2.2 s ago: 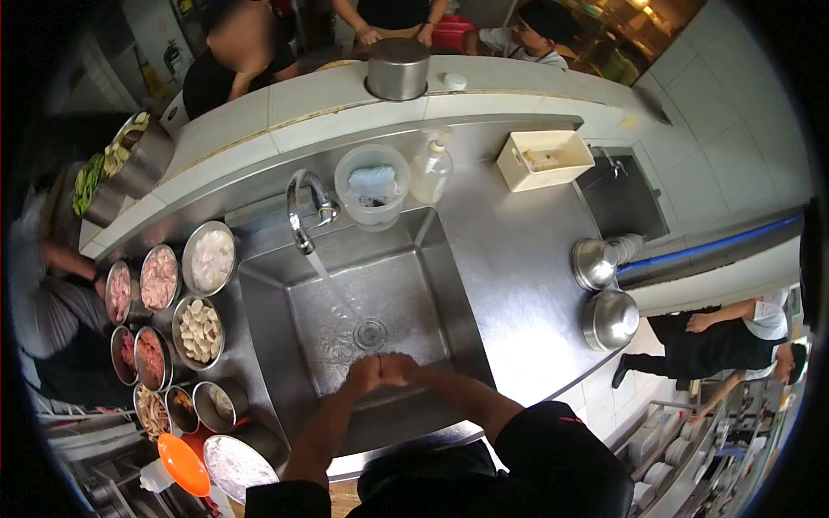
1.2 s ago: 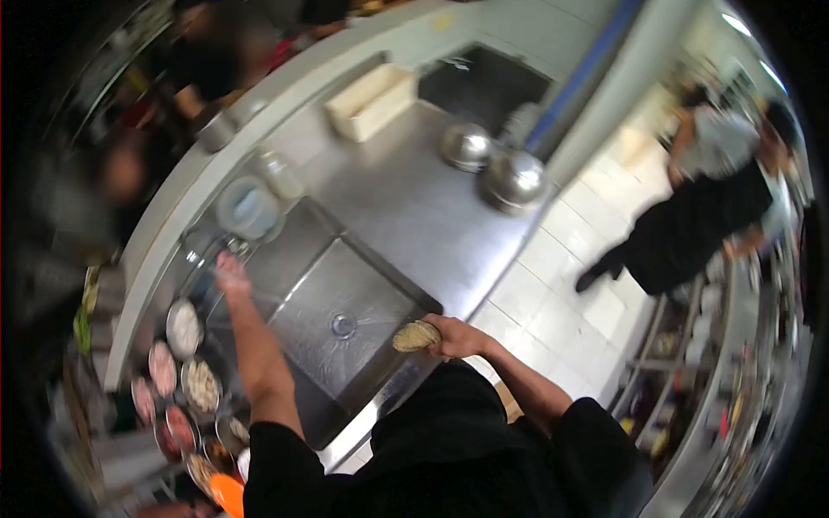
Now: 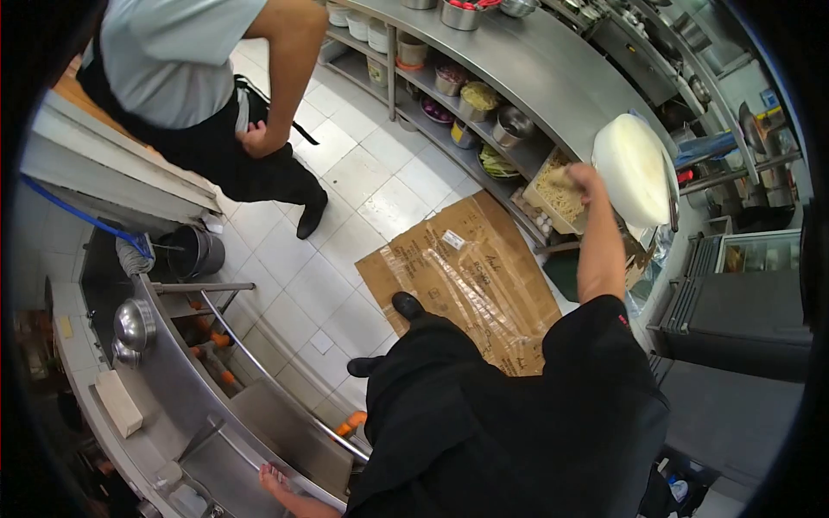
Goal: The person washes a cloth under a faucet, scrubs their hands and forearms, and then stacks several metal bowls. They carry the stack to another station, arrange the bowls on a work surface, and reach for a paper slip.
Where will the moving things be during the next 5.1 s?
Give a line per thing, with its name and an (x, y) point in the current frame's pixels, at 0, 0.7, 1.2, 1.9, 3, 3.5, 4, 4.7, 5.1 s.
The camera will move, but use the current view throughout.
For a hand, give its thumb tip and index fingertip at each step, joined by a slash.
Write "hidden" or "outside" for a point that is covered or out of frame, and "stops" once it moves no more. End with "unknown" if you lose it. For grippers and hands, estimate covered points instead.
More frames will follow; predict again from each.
yellowish cloth: (562, 177) (585, 129) (585, 129) hidden hidden hidden hidden hidden hidden
left hand: (262, 467)/(263, 464) (257, 469)/(256, 465) (272, 493)/(271, 488) (230, 499)/(230, 503) (227, 494)/(226, 486) (207, 494)/(199, 481) (200, 499)/(198, 486) (237, 513)/(235, 510) (238, 517)/(232, 510)
right hand: (565, 169)/(569, 175) (411, 311)/(415, 304) (294, 328)/(305, 330) (201, 462)/(188, 453) outside/(192, 516) (205, 491)/(201, 481) (195, 492)/(204, 485) (231, 504)/(231, 505) (242, 511)/(239, 505)

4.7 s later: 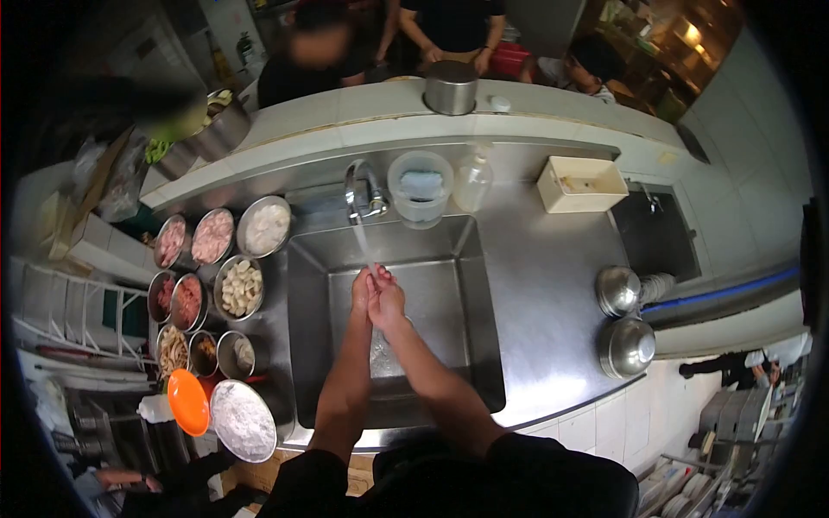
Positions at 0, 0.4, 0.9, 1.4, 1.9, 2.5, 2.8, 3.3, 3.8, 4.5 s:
white soap pump with tube: (481, 157) (481, 157) (481, 157) (481, 157) (484, 156) (493, 254) (451, 314) (515, 153) (477, 163) (477, 163)
left hand: (367, 269)/(370, 260) (361, 270)/(374, 262) (381, 235)/(383, 246) (375, 280)/(378, 277) (373, 297)/(384, 295) (402, 269)/(428, 265) (385, 268)/(402, 289) (399, 300)/(399, 321) (385, 306)/(407, 295) (418, 333)/(443, 286)
right hand: (385, 272)/(381, 264) (363, 262)/(370, 257) (362, 290)/(364, 284) (358, 265)/(363, 268) (469, 159)/(483, 155) (527, 255)/(527, 254) (458, 329)/(458, 319) (503, 168)/(503, 159) (473, 256)/(469, 247) (428, 322)/(442, 265)

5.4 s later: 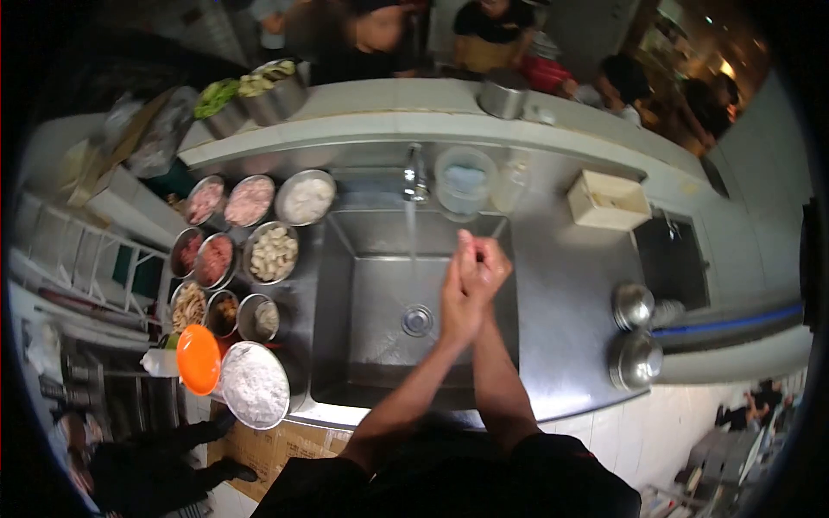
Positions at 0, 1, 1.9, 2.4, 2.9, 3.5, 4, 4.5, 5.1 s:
left hand: (473, 265)/(469, 254) (438, 260)/(444, 235) (402, 236)/(413, 234) (425, 234)/(425, 239) (409, 242)/(412, 234) (424, 225)/(432, 223) (391, 361)/(388, 359) (391, 320)/(392, 323) (388, 418)/(390, 407)
right hand: (461, 245)/(464, 246) (448, 261)/(437, 238) (417, 238)/(415, 236) (416, 268)/(423, 252) (398, 211)/(401, 215) (389, 212)/(393, 203) (427, 358)/(419, 351) (453, 310)/(465, 316) (453, 373)/(447, 363)

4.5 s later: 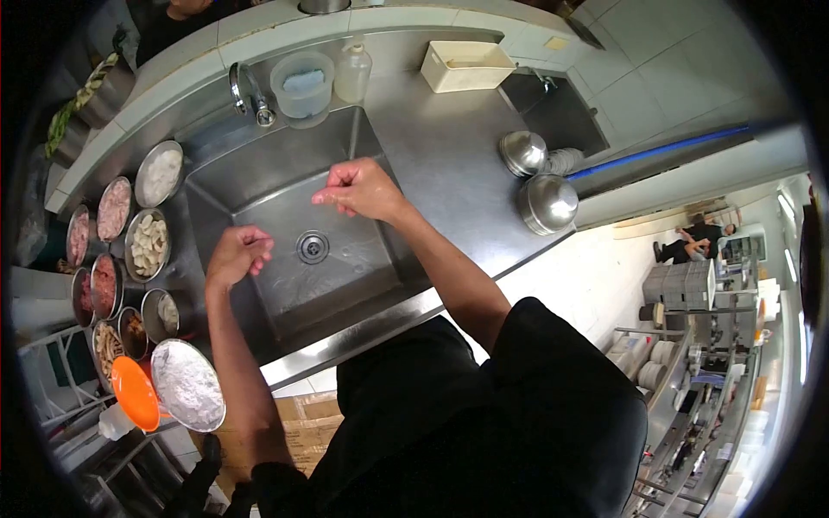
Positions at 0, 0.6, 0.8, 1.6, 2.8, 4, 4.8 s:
left hand: (267, 243)/(270, 245) (316, 350)/(312, 337) (325, 409)/(327, 403) (385, 469)/(392, 464) (230, 512)/(231, 509) (132, 505)/(133, 503) unknown
right hand: (317, 196)/(334, 199) (360, 276)/(350, 268) (331, 252)/(321, 248) (319, 389)/(325, 386) (178, 473)/(180, 472) (102, 443)/(104, 442) (91, 473)/(92, 471)

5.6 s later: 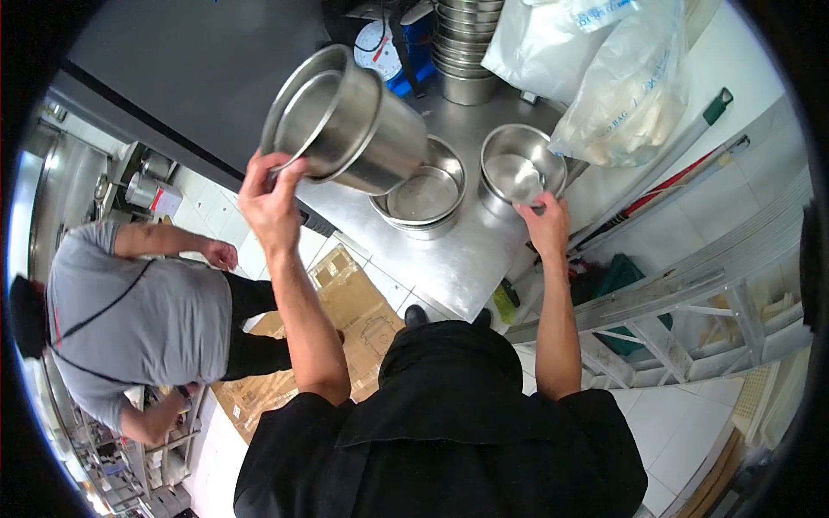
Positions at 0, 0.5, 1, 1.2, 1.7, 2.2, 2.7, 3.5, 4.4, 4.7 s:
nested steel pots with a small one inside: (343, 120) (279, 190) (295, 113) (394, 119) (412, 161) (405, 146) (421, 108) (422, 116) (423, 156) (427, 154)
wide steel bowls: (522, 167) (497, 172) (426, 174) (422, 197) stops
left hand: (298, 162)/(291, 162) (241, 226)/(241, 229) (243, 161)/(238, 156) (361, 158)/(339, 142) (401, 209)/(349, 165) (387, 241)/(352, 207) (381, 240)/(359, 212) (374, 245)/(364, 223) (419, 331)/(415, 329) (407, 318)/(403, 324)
right hand: (520, 211)/(538, 197) (547, 240)/(553, 213) (458, 212)/(465, 179) (488, 213)/(508, 173) (483, 236)/(499, 199) (431, 169)/(452, 147) (502, 67)/(474, 64) (494, 67)/(472, 66) (466, 180)/(486, 144) (485, 178)/(501, 152)

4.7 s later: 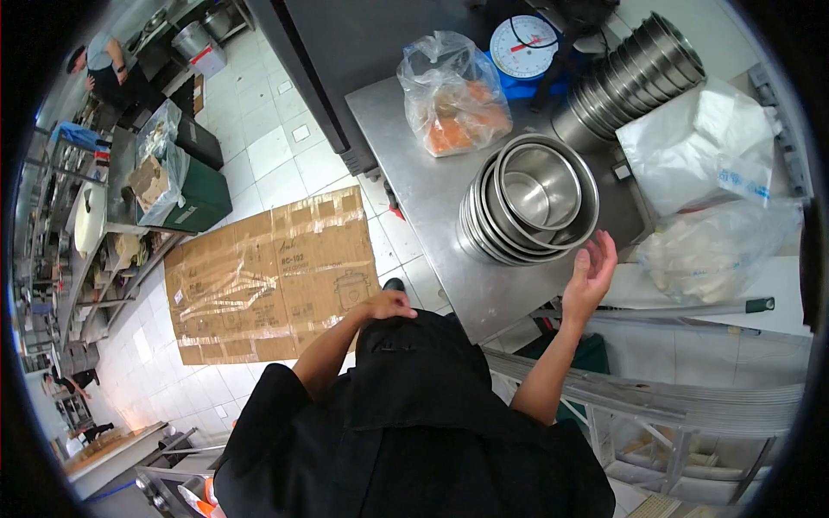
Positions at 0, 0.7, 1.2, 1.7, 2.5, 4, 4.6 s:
nested steel pots with a small one inside: (544, 189) (546, 197) (550, 196) (542, 194) (196, 261) (118, 416) (147, 488)
wide steel bowls: (516, 212) (518, 210) (517, 213) (508, 214) (213, 283) (123, 405) (149, 476)
deep steel bowls: (482, 231) (482, 231) (486, 230) (464, 229) (261, 271) (143, 382) (169, 456)
left hand: (412, 308)/(403, 310) (351, 381)/(353, 383) (345, 346)/(349, 343) (430, 256)/(425, 208) (203, 340)/(163, 317) (123, 417)/(128, 430) (142, 465)/(152, 477)
right hand: (584, 248)/(605, 233) (594, 234)/(591, 226) (612, 248)/(597, 236) (572, 201)/(546, 193) (204, 246)/(204, 256) (100, 403)/(108, 409) (133, 477)/(143, 480)

